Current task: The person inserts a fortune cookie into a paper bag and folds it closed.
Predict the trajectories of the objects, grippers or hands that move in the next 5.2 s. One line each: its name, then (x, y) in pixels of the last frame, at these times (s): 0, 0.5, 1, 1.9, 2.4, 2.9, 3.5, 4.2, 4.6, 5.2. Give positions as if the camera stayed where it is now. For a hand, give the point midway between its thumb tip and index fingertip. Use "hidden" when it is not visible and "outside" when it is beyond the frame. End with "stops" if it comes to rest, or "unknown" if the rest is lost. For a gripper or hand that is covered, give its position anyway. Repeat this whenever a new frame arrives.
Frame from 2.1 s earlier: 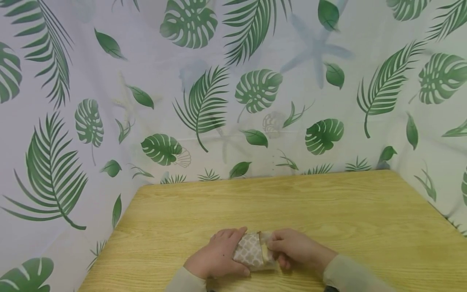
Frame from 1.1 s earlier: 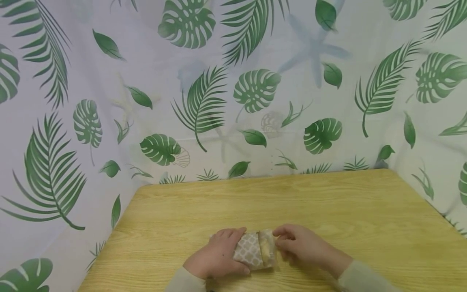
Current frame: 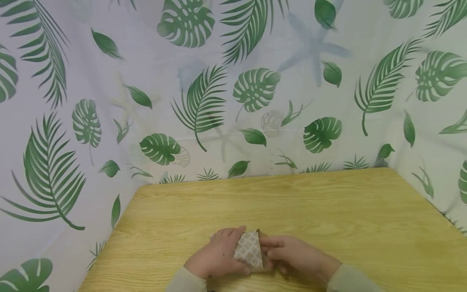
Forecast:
patterned brown paper bag: (247, 250) (245, 244) (247, 249) (246, 238) (254, 234) (261, 233) (261, 230) (260, 232) (259, 233) (262, 240)
fortune cookie in clear wrapper: (263, 251) (260, 239) (262, 241) (258, 229) (257, 212) (263, 205) (259, 206) (262, 210) (261, 211) (258, 217)
left hand: (254, 239) (254, 234) (254, 238) (254, 227) (259, 216) (259, 213) (262, 221) stops
right hand: (266, 238) (272, 232) (270, 238) (273, 233) (260, 221) (264, 216) (270, 216) (274, 210) (272, 212) (269, 217)

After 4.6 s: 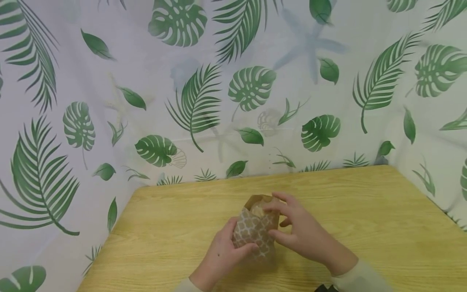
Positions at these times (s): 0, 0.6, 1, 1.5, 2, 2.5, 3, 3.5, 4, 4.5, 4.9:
patterned brown paper bag: (256, 235) (259, 242) (256, 250) (255, 255) (252, 252) (251, 254) (250, 253) (251, 250) (252, 253) stops
left hand: (259, 224) (260, 223) (260, 223) (260, 219) (252, 217) (251, 215) (247, 212) (246, 213) (250, 218) (254, 218) (251, 214)
right hand: (269, 214) (266, 219) (261, 229) (261, 231) (263, 218) (259, 232) (266, 223) (267, 210) (266, 220) (263, 217) (262, 218)

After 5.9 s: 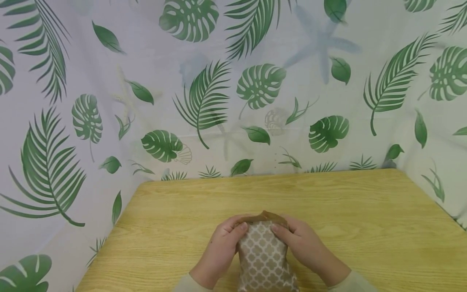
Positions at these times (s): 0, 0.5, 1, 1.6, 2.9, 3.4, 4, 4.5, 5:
left hand: (257, 213) (259, 215) (257, 214) (255, 217) (265, 222) (266, 226) (267, 229) (264, 224) (262, 225)
right hand: (273, 218) (277, 218) (278, 214) (283, 216) (272, 226) (273, 226) (272, 229) (275, 223) (276, 221)

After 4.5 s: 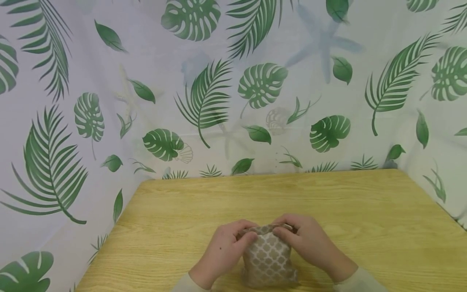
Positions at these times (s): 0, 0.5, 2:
patterned brown paper bag: (269, 258) (271, 259) (280, 249)
right hand: (275, 222) (276, 220) (293, 213)

